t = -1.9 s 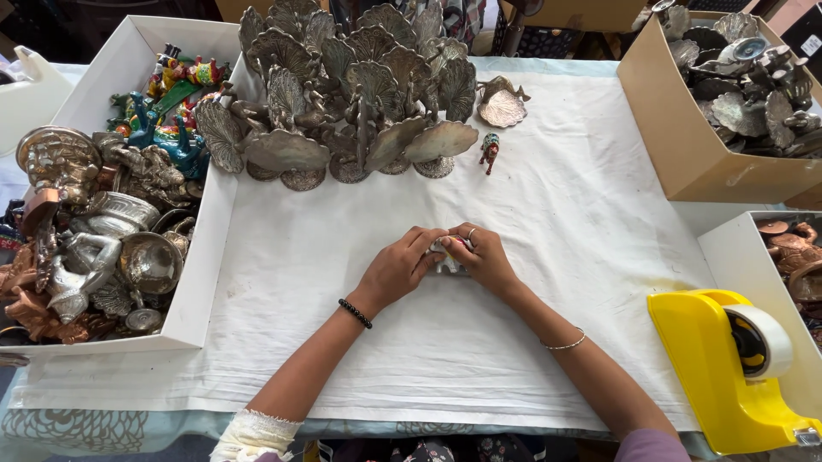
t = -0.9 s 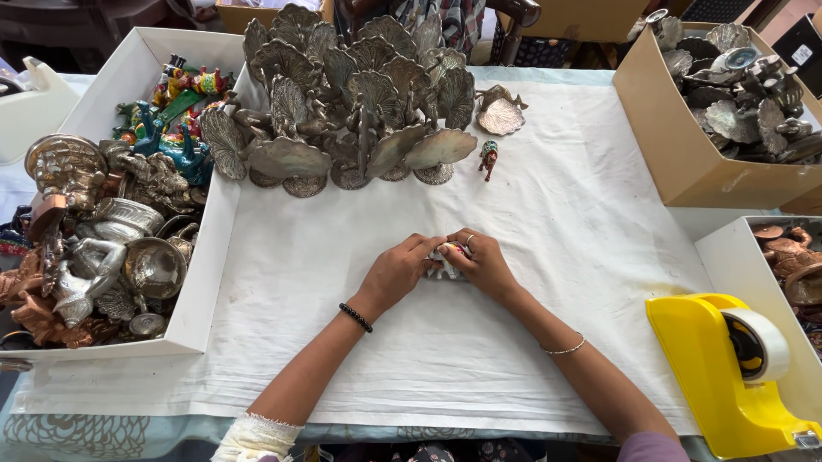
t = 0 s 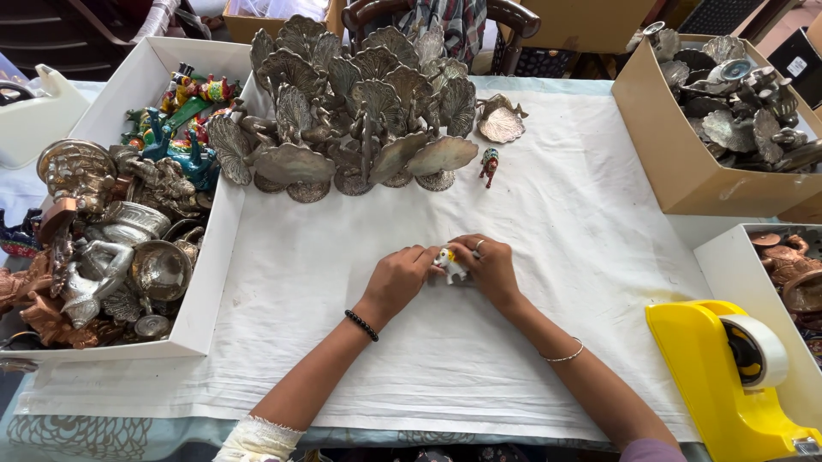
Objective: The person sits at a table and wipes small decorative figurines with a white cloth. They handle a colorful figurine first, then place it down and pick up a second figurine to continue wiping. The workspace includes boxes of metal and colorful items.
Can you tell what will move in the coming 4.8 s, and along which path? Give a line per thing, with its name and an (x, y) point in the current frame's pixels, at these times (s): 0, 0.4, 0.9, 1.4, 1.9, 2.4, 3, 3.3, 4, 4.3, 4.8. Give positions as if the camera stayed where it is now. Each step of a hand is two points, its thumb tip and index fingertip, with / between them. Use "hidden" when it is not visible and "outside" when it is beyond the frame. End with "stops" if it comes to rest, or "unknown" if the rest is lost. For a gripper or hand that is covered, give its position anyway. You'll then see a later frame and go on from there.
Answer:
small painted white elephant figurine: (450, 263) (446, 260) (441, 255) (451, 266) (452, 271) (448, 262) (448, 253) (461, 288) (462, 281) (440, 270) (447, 262)
small white wiping cloth: (461, 275) (415, 249) (441, 240) (448, 251) (455, 255) (446, 241) (450, 240) (461, 256) (472, 218) (420, 251) (461, 272)
left hand: (435, 268)/(438, 248) (426, 259)/(417, 260) (425, 257)/(426, 241) (439, 278)/(440, 242) (439, 278)/(432, 262) (435, 268)/(429, 265) (438, 265)/(432, 242) (438, 276)/(441, 262) (458, 306)/(450, 274) (439, 263)/(421, 275) (451, 286)/(444, 244)
right hand: (451, 248)/(451, 242) (424, 289)/(419, 245) (443, 258)/(444, 232) (453, 242)/(454, 247) (462, 239)/(469, 257) (464, 241)/(464, 232) (455, 246)/(452, 233) (465, 234)/(466, 253) (495, 225)/(479, 222) (431, 288)/(429, 255) (459, 234)/(466, 262)

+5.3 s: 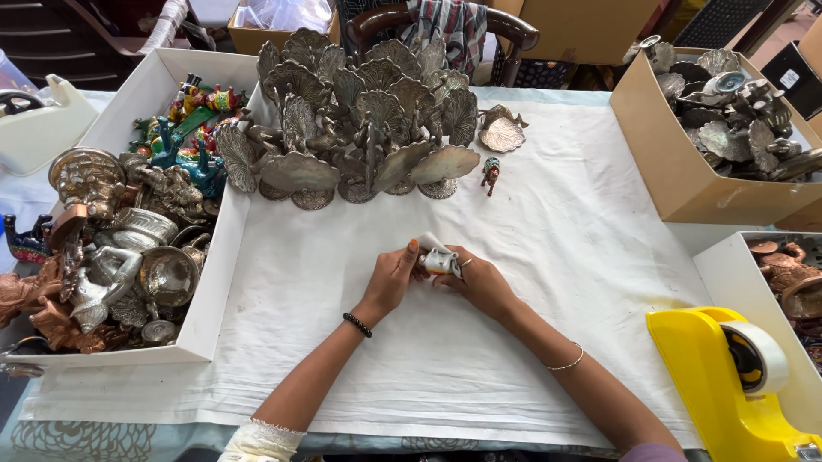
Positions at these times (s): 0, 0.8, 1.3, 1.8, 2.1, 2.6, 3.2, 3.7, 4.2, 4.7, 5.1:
small painted white elephant figurine: (437, 264) (440, 262) (440, 261) (439, 261) (442, 262) (432, 252) (458, 260) (445, 263) stops
small white wiping cloth: (434, 246) (457, 262) (458, 262) (457, 263) (454, 279) (460, 275) (444, 247) (467, 273) (423, 251) (427, 253) (437, 254)
left hand: (418, 246)/(428, 266) (437, 265)/(437, 245) (437, 265)/(438, 246) (438, 265)/(439, 246) (443, 267)/(444, 239) (436, 265)/(425, 266) (448, 281)/(443, 275) (448, 285)/(441, 250) (439, 288)/(433, 269) (439, 272)/(434, 266) (436, 258)/(429, 259)
right hand: (437, 281)/(443, 249) (436, 276)/(461, 274) (436, 277)/(460, 274) (436, 278)/(461, 274) (445, 269)/(458, 269) (476, 252)/(479, 223) (450, 259)/(447, 242) (457, 258)/(462, 252) (433, 278)/(426, 241) (439, 272)/(432, 243) (433, 277)/(439, 253)

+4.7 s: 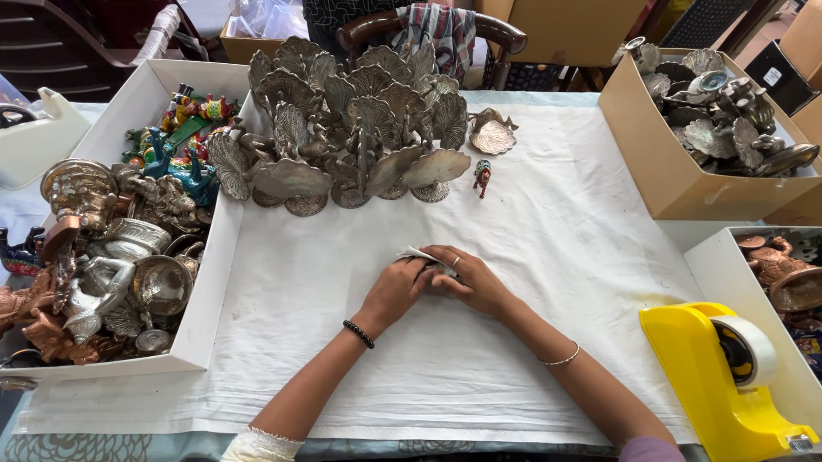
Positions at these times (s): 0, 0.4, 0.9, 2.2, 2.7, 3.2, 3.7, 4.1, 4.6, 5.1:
small painted white elephant figurine: (436, 270) (437, 268) (444, 271) (430, 252) (437, 269) (439, 265) (432, 267) stops
small white wiping cloth: (419, 255) (429, 257) (455, 284) (441, 261) (449, 275) (454, 278) (452, 265) (454, 264) (451, 273) (446, 268)
left hand: (432, 274)/(427, 269) (428, 260)/(421, 262) (443, 286)/(438, 251) (425, 258)/(416, 258) (439, 279)/(434, 256) (436, 285)/(437, 239) (434, 283)/(429, 240) (441, 287)/(426, 246) (444, 294)/(428, 254) (442, 291)/(427, 253)
right hand: (431, 274)/(423, 246) (426, 280)/(431, 256) (445, 250)/(442, 262) (442, 272)/(437, 234) (452, 262)/(446, 251) (454, 253)/(451, 241) (441, 278)/(442, 250) (445, 263)/(445, 248) stops

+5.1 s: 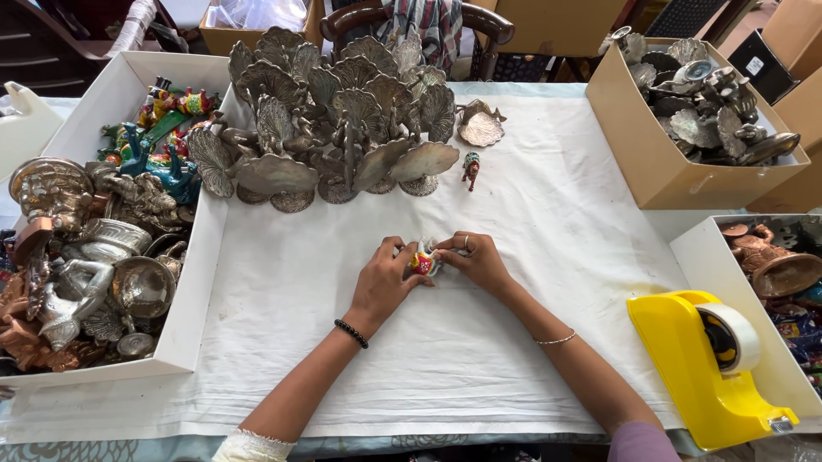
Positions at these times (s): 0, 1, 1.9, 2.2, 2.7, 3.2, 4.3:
small white wiping cloth: (435, 261) (438, 260) (432, 250) (411, 247) (412, 289) (413, 247) (412, 242)
left hand: (432, 283)/(416, 246) (430, 278)/(422, 242) (421, 256)/(411, 268) (404, 250)/(400, 272) (417, 259)/(409, 273) (413, 266)/(425, 257) (414, 263)/(403, 263)
right hand: (437, 253)/(436, 246) (440, 259)/(439, 254) (440, 258)/(435, 239) (413, 297)/(402, 249) (412, 302)/(414, 253) (422, 276)/(419, 241) (430, 269)/(414, 243)

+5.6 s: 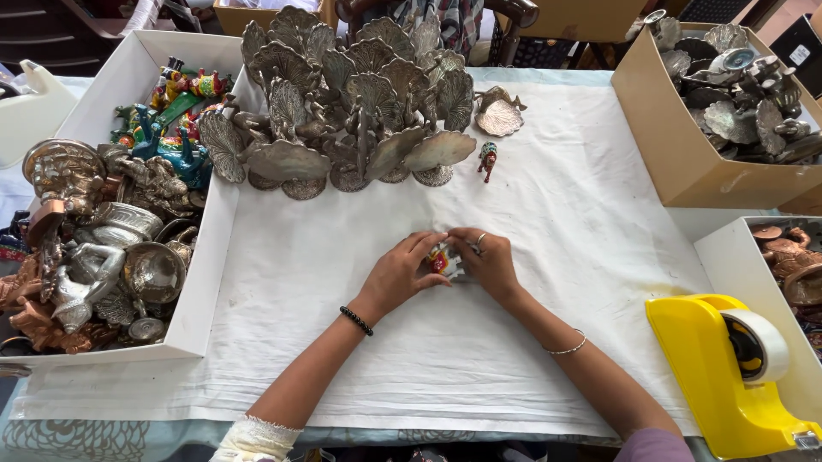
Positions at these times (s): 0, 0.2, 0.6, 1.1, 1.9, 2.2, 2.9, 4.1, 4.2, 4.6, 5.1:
small painted white elephant figurine: (441, 261) (442, 260) (444, 258) (452, 264) (432, 263) hidden hidden (450, 259) (450, 261) (459, 273) (450, 248)
small white wiping cloth: (455, 262) (427, 239) (425, 238) (443, 275) (434, 245) (420, 252) (428, 239) (464, 270) (463, 272) (474, 279) (481, 242)
left hand: (447, 280)/(442, 237) (440, 282)/(435, 248) (433, 264)/(429, 248) (434, 256)/(441, 242) (436, 277)/(436, 242) (429, 271)/(427, 242) (427, 264)/(430, 250) (421, 254)/(446, 233) (423, 254)/(444, 236) (436, 272)/(444, 254) (434, 256)/(425, 254)
right hand: (450, 243)/(449, 234) (446, 250)/(441, 231) (429, 271)/(431, 238) (437, 264)/(455, 255) (453, 245)/(454, 226) (438, 256)/(439, 243) (432, 263)/(425, 234) (449, 246)/(449, 213) (451, 245)/(447, 212) (449, 247)/(439, 227) (481, 219)/(485, 203)

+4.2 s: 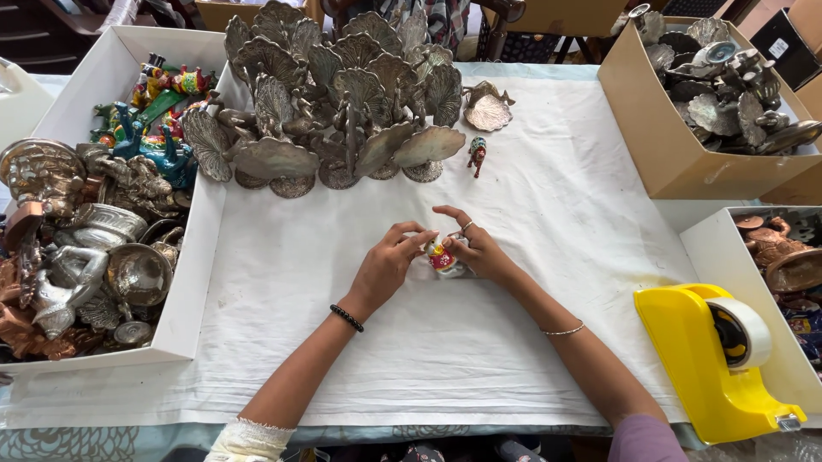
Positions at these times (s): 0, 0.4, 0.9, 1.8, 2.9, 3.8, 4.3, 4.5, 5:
small painted white elephant figurine: (442, 257) (451, 269) (441, 244) (437, 256) (442, 256) (433, 248) (428, 244) (430, 250) (432, 260)
small white wiping cloth: (455, 268) (466, 274) (473, 237) (437, 270) (452, 267) (436, 254) (442, 254) (455, 246) (425, 243)
left hand: (414, 250)/(435, 232) (428, 269)/(436, 251) (425, 252)/(416, 250) (433, 262)/(421, 258) (438, 264)/(432, 252) (426, 251)/(426, 237) (435, 273)/(426, 226) (433, 264)/(427, 237) (428, 254)/(415, 248)
right hand: (442, 241)/(438, 208) (441, 243)/(430, 223) (472, 215)/(476, 198) (423, 272)/(429, 243) (448, 237)/(439, 241) (424, 265)/(430, 211) (442, 258)/(432, 221) (446, 248)/(440, 227) (430, 275)/(417, 226)

